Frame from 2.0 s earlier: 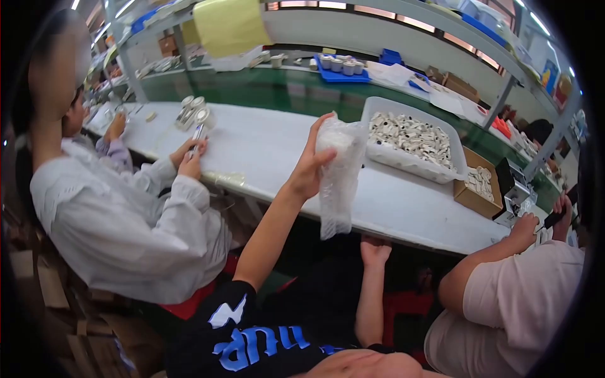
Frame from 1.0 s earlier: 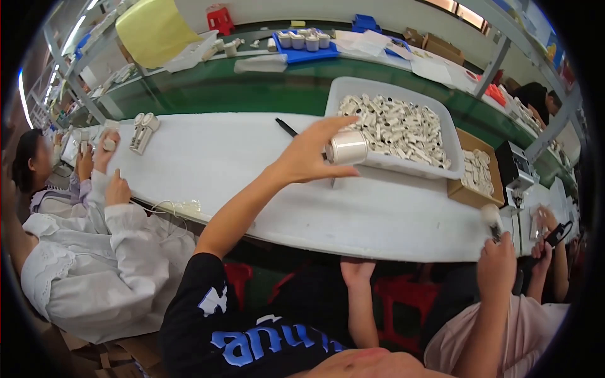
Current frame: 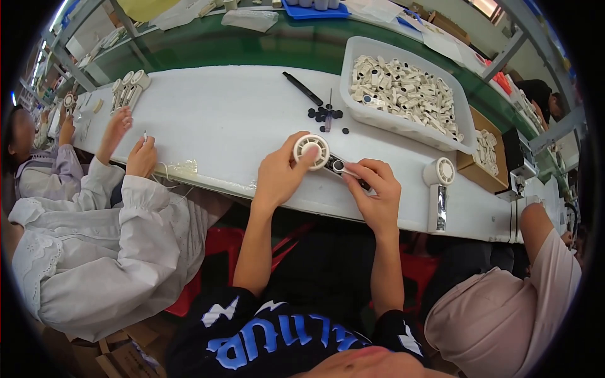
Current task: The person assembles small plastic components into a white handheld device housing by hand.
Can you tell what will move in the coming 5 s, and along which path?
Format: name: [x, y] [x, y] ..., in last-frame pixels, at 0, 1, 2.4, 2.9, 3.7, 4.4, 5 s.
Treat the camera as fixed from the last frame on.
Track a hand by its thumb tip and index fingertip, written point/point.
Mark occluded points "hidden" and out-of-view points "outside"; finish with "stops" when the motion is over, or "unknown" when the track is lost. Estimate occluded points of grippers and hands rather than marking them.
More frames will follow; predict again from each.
white handheld fan: [328, 163] [333, 156] [347, 149] [347, 151] stops
small white switch cover with black button: [344, 169] [344, 160] [360, 147] stops
left hand: [318, 147]/[307, 137] [328, 146]/[313, 141] [344, 164]/[352, 129] [342, 166]/[350, 131] [341, 167]/[351, 135] stops
right hand: [347, 178]/[350, 164] [348, 170]/[348, 157] [358, 172]/[368, 146] [364, 150]/[364, 151] [366, 155]/[368, 157] stops

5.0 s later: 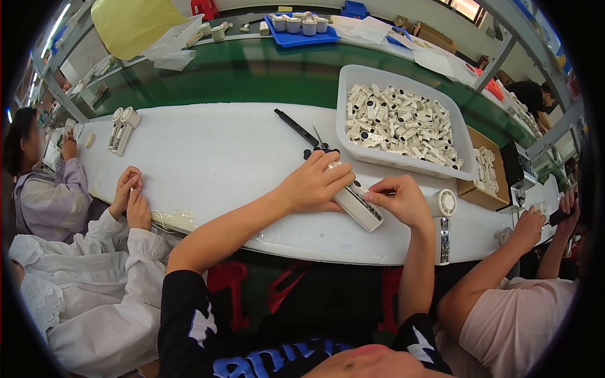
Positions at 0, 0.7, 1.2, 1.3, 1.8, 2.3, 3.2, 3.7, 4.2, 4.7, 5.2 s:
white handheld fan: [348, 196] [350, 194] [347, 195] [348, 197] [352, 194] [350, 198] [355, 241] [261, 210] [133, 162] stops
white handheld fan: [442, 223] [442, 223] [442, 223] [442, 223] [442, 223] [442, 223] [442, 223] [442, 223] [387, 201] [365, 214] [366, 216]
small white switch cover with black button: [359, 191] [357, 188] hidden hidden hidden hidden hidden hidden [185, 176] [185, 176] [370, 133]
left hand: [339, 206]/[352, 177] [340, 205]/[349, 174] [335, 209]/[347, 181] [335, 211]/[349, 184] [334, 210]/[350, 187] [330, 211]/[344, 186] [313, 213]/[308, 183] [255, 199]/[247, 178] [318, 172]/[303, 150] [358, 189]/[350, 172] [359, 194]/[349, 173]
right hand: [365, 198]/[368, 194] [357, 217]/[367, 188] [352, 215]/[356, 192] [352, 217]/[356, 195] [353, 217]/[361, 192] [349, 217]/[356, 193] [332, 236]/[352, 212] [336, 269]/[359, 236] [378, 223]/[392, 208] [372, 127]/[374, 115] [370, 136]/[373, 129]

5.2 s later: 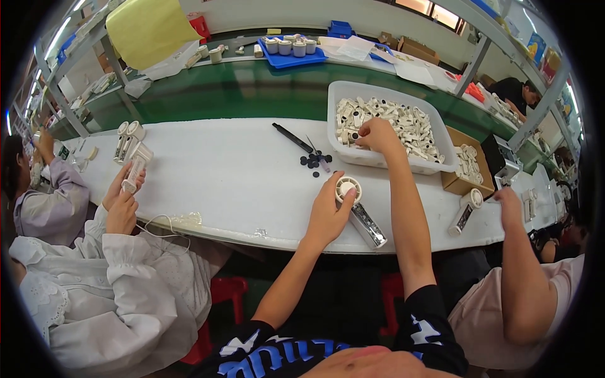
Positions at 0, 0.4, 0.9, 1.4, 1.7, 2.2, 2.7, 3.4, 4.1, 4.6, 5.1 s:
white handheld fan: [359, 212] [359, 212] [360, 212] [357, 211] [359, 213] [367, 209] [368, 205] [367, 210] [362, 211] [365, 212] [355, 226]
small white switch cover with black button: [357, 139] [396, 192] [371, 218] [367, 215] [368, 216] [375, 213] [378, 208] [376, 210] [372, 210] [370, 210] [355, 239]
left hand: [352, 191]/[341, 176] [338, 191]/[336, 177] [341, 192]/[340, 181] [342, 192]/[341, 179] [343, 192]/[339, 181] [370, 195]/[348, 175] [374, 188]/[356, 174] [370, 187]/[354, 179] [363, 180]/[349, 179] [365, 180]/[349, 178] [354, 232]/[346, 203]
right hand: [358, 144]/[360, 138] [397, 198]/[400, 191] [368, 223]/[372, 211] [365, 219]/[369, 209] [375, 227]/[379, 219] [376, 219]/[382, 210] [368, 231]/[382, 222] [370, 235]/[384, 221] [360, 232]/[372, 216] [369, 230]/[380, 209] [364, 247]/[375, 222]

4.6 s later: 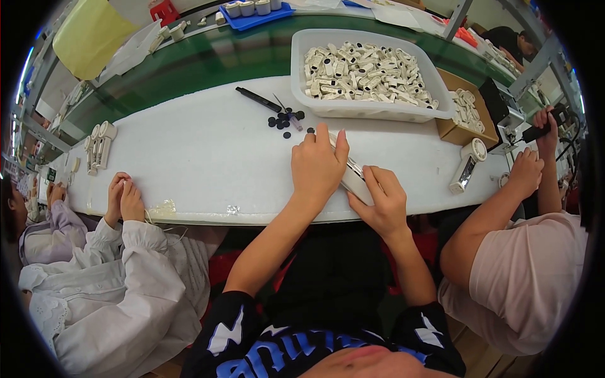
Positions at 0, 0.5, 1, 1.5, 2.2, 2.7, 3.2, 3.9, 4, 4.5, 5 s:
white handheld fan: [348, 171] [338, 190] [339, 194] [356, 163] [369, 157] [371, 156] [376, 156] [373, 154] [373, 155] [355, 230] [348, 234]
small white switch cover with black button: [355, 167] [346, 200] [342, 205] [360, 167] [376, 159] hidden hidden hidden hidden hidden hidden
left hand: [343, 134]/[325, 134] [335, 197]/[321, 164] [329, 207]/[333, 176] [340, 175]/[355, 150] [358, 172]/[374, 146] [359, 173]/[373, 150] [362, 173]/[376, 148] [362, 170]/[375, 150] [361, 171]/[375, 150] [344, 234]/[347, 204] [349, 232]/[352, 212]
right hand: [356, 191]/[365, 167] [351, 211]/[360, 182] [349, 214]/[355, 184] [363, 178]/[376, 158] [370, 183]/[381, 157] [370, 179]/[384, 154] [374, 181]/[385, 152] [369, 180]/[383, 156] [369, 182]/[383, 158] [376, 242]/[377, 225] [363, 220]/[355, 220]

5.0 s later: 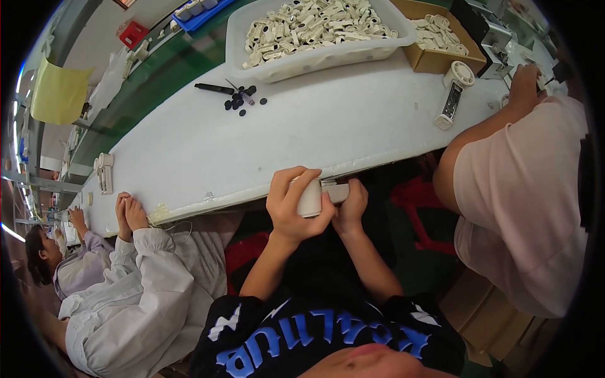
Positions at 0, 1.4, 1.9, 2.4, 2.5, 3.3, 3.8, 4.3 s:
white handheld fan: [322, 196] [328, 194] [311, 201] [281, 184] [272, 181] [157, 169] [114, 192] [114, 192]
white handheld fan: [453, 94] [453, 94] [453, 94] [453, 94] [453, 94] [453, 94] [453, 94] [436, 100]
small white switch cover with black button: hidden hidden hidden [270, 196] [258, 199] hidden hidden [146, 180]
left hand: [321, 193]/[316, 172] [327, 192]/[321, 172] [308, 206]/[299, 180] [267, 198]/[256, 163] [262, 199]/[272, 159] [145, 171]/[152, 162] [195, 145]/[173, 133] [422, 103]/[445, 109]
right hand: [350, 177]/[341, 179] [353, 177]/[341, 178] [355, 185]/[343, 184] [302, 237]/[303, 240] [294, 238]/[286, 248] [311, 224]/[306, 213] [375, 181]/[376, 171] [365, 219]/[363, 209]

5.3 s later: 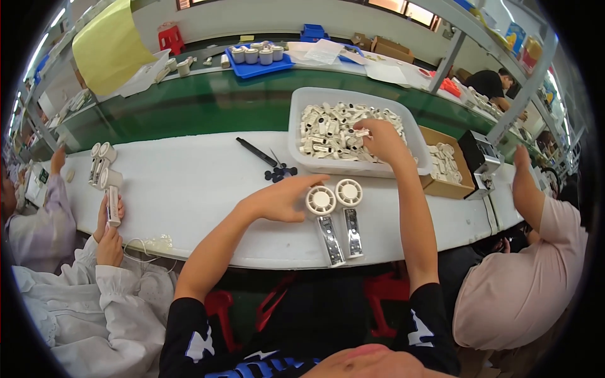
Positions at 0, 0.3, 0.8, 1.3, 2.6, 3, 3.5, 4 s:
white handheld fan: [326, 223] [325, 222] [324, 223] [319, 231] [310, 228] [312, 227] [328, 226] [330, 224]
small white switch cover with black button: hidden [351, 135] [372, 124] [383, 225] [329, 233] [329, 233] [341, 223] [340, 222]
left hand: [303, 217]/[328, 181] [309, 216]/[325, 189] [310, 212]/[324, 187] [304, 225]/[309, 196] [302, 229]/[301, 200] [303, 229]/[302, 198] [315, 211]/[310, 193] [318, 212]/[313, 193]
right hand: [366, 139]/[356, 129] [356, 139]/[346, 133] [363, 126]/[363, 112] [381, 224]/[386, 220] [334, 240]/[338, 234] [335, 243]/[341, 237] [336, 252]/[351, 236] [335, 254]/[348, 243]

